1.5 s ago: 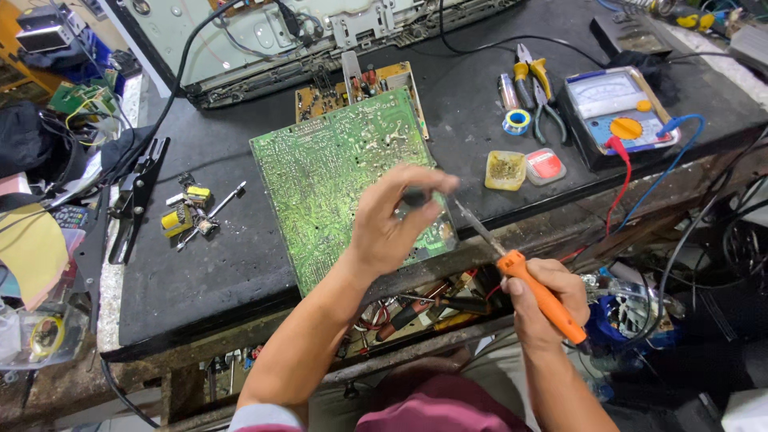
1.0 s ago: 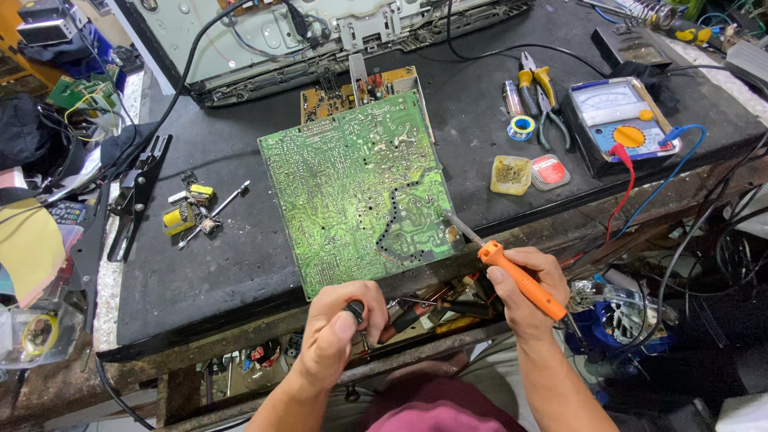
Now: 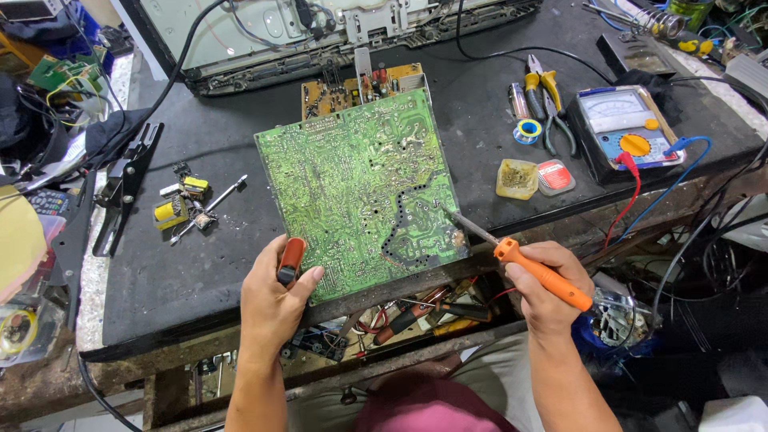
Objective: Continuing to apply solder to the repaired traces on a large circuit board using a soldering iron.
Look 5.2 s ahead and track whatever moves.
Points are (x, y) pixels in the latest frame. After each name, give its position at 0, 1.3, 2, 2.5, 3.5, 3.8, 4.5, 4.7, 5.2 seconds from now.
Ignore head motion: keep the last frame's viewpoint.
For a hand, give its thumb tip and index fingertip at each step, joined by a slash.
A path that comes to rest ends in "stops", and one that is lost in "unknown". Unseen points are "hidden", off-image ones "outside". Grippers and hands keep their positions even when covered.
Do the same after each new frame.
orange soldering iron: (514, 254) (530, 231) (545, 224) (526, 223) (520, 221) (510, 242) (501, 252) (496, 254) (493, 263)
right hand: (511, 263)/(528, 253) (529, 254)/(530, 226) (552, 225)/(555, 221) (532, 217)/(534, 215) (522, 228)/(528, 214) (509, 252)/(521, 234) (496, 263)/(510, 244) (494, 266)/(507, 246) (487, 278)/(494, 263)

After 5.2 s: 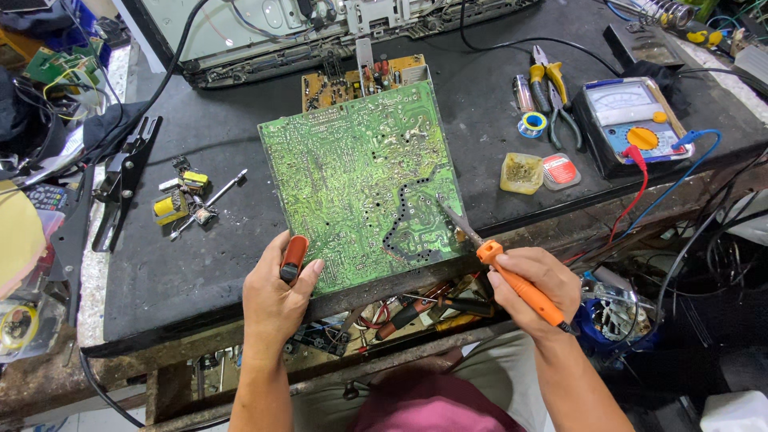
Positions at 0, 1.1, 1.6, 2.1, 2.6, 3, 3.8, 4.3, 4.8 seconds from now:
orange soldering iron: (496, 258) (542, 256) (493, 259) (493, 257) (485, 263) (499, 257) (525, 237) (520, 225) (520, 224)
right hand: (489, 273)/(497, 259) (530, 272)/(551, 258) (484, 271)/(494, 256) (482, 271)/(491, 256) (472, 270)/(480, 264) (490, 264)/(504, 257) (524, 250)/(535, 235) (525, 241)/(530, 220) (524, 239)/(529, 219)

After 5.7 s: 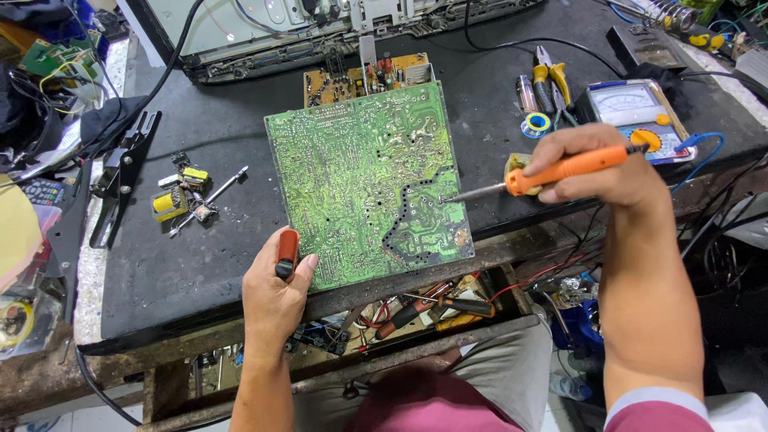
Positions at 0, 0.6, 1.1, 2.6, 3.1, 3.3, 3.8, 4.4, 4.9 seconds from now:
orange soldering iron: (534, 178) (520, 157) (524, 170) (667, 202) (552, 230) (532, 227) (523, 227) stops
red and black desoldering pump: (286, 259) (261, 265) (392, 188) (423, 229) (374, 300) (320, 296) (269, 250) (279, 253) (279, 255)
left hand: (313, 258)/(296, 233) (293, 270)/(287, 250) (417, 186)/(412, 168) (467, 227)/(467, 211) (377, 304)/(393, 320) (318, 286)/(340, 280) (301, 252)/(279, 233) (309, 257)/(292, 254) (310, 254)/(290, 268)
right hand: (546, 200)/(530, 174) (534, 174)/(514, 152) (537, 191)/(517, 156) (672, 226)/(670, 188) (556, 244)/(560, 223) (539, 236)/(540, 221) (527, 236)/(532, 217) (524, 241)/(532, 223) (526, 242)/(535, 225)

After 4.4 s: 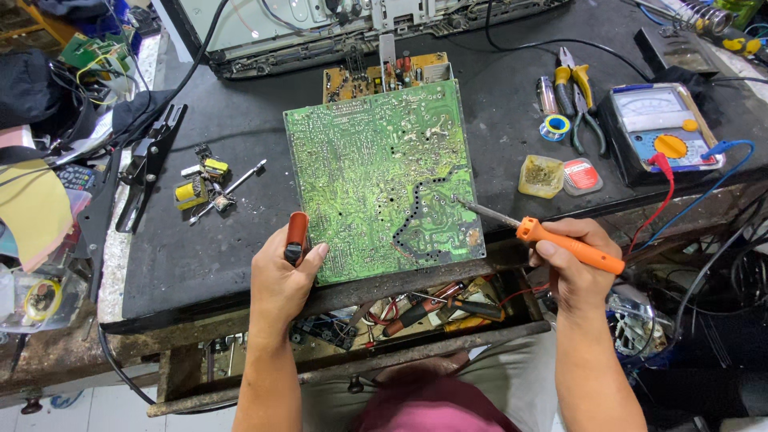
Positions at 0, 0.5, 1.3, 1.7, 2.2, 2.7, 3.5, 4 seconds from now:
orange soldering iron: (538, 233) (539, 233) (547, 240) (511, 235) (539, 94) (513, 145) (496, 154) (496, 151)
red and black desoldering pump: (295, 244) (295, 245) (292, 246) (290, 247) (241, 184) (217, 51) (198, 10) outside
large green and brown circuit board: (384, 182) (384, 183) (385, 182) (385, 181) (382, 134) (367, 59) (341, 30) (358, 30)
left hand: (324, 249)/(307, 245) (324, 246)/(305, 258) (322, 248)/(300, 262) (321, 249)/(312, 240) (288, 180)/(281, 158) (251, 16)/(244, 56) outside/(222, 7) outside
right hand: (540, 244)/(549, 226) (542, 245)/(552, 228) (544, 269)/(561, 232) (478, 259)/(501, 234) (499, 120)/(527, 90) (476, 173)/(502, 138) (466, 181)/(485, 149) (465, 185)/(485, 152)

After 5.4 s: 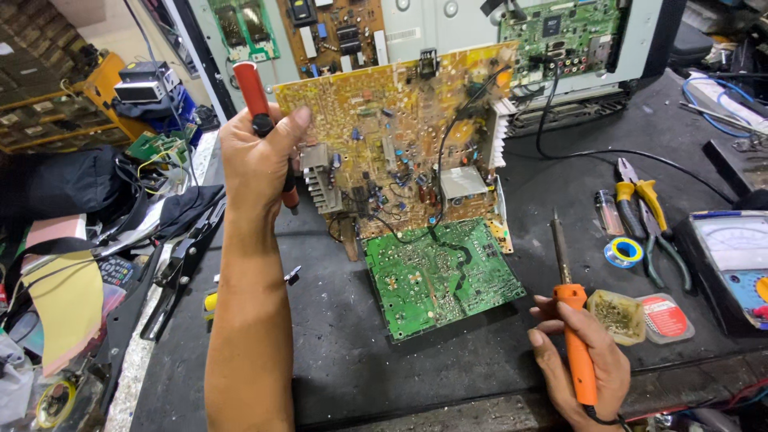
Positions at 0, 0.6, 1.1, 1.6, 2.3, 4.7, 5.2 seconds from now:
orange soldering iron: (571, 306) (575, 304) (578, 302) (582, 304) outside outside outside
red and black desoldering pump: (265, 134) (268, 135) (269, 136) (270, 154) (325, 407) hidden (282, 326)
large green and brown circuit board: (402, 144) (393, 144) (397, 143) (406, 156) (444, 303) (437, 333) (437, 333)
left hand: (305, 111)/(284, 124) (305, 113)/(282, 121) (308, 114)/(287, 123) (318, 134)/(290, 149) (361, 406)/(365, 393) unknown
right hand: (533, 338)/(561, 307) (541, 337)/(565, 308) (543, 337)/(569, 304) (549, 332)/(568, 302) outside outside outside

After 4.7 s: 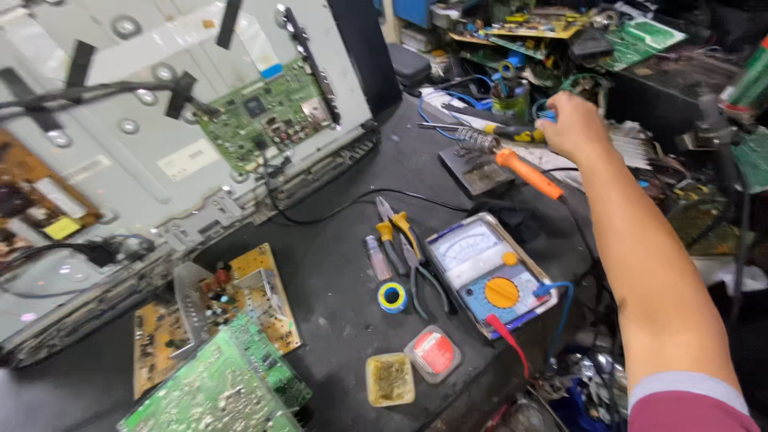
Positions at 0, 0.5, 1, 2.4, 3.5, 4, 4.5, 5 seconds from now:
large green and brown circuit board: (216, 396) (216, 396) (216, 396) outside (357, 351) (342, 388) (321, 412) (324, 417)
yellow and black screwdriver: (516, 133) hidden hidden outside outside outside outside outside
right hand: (539, 119)/(549, 106) (575, 211)/(577, 208) unknown

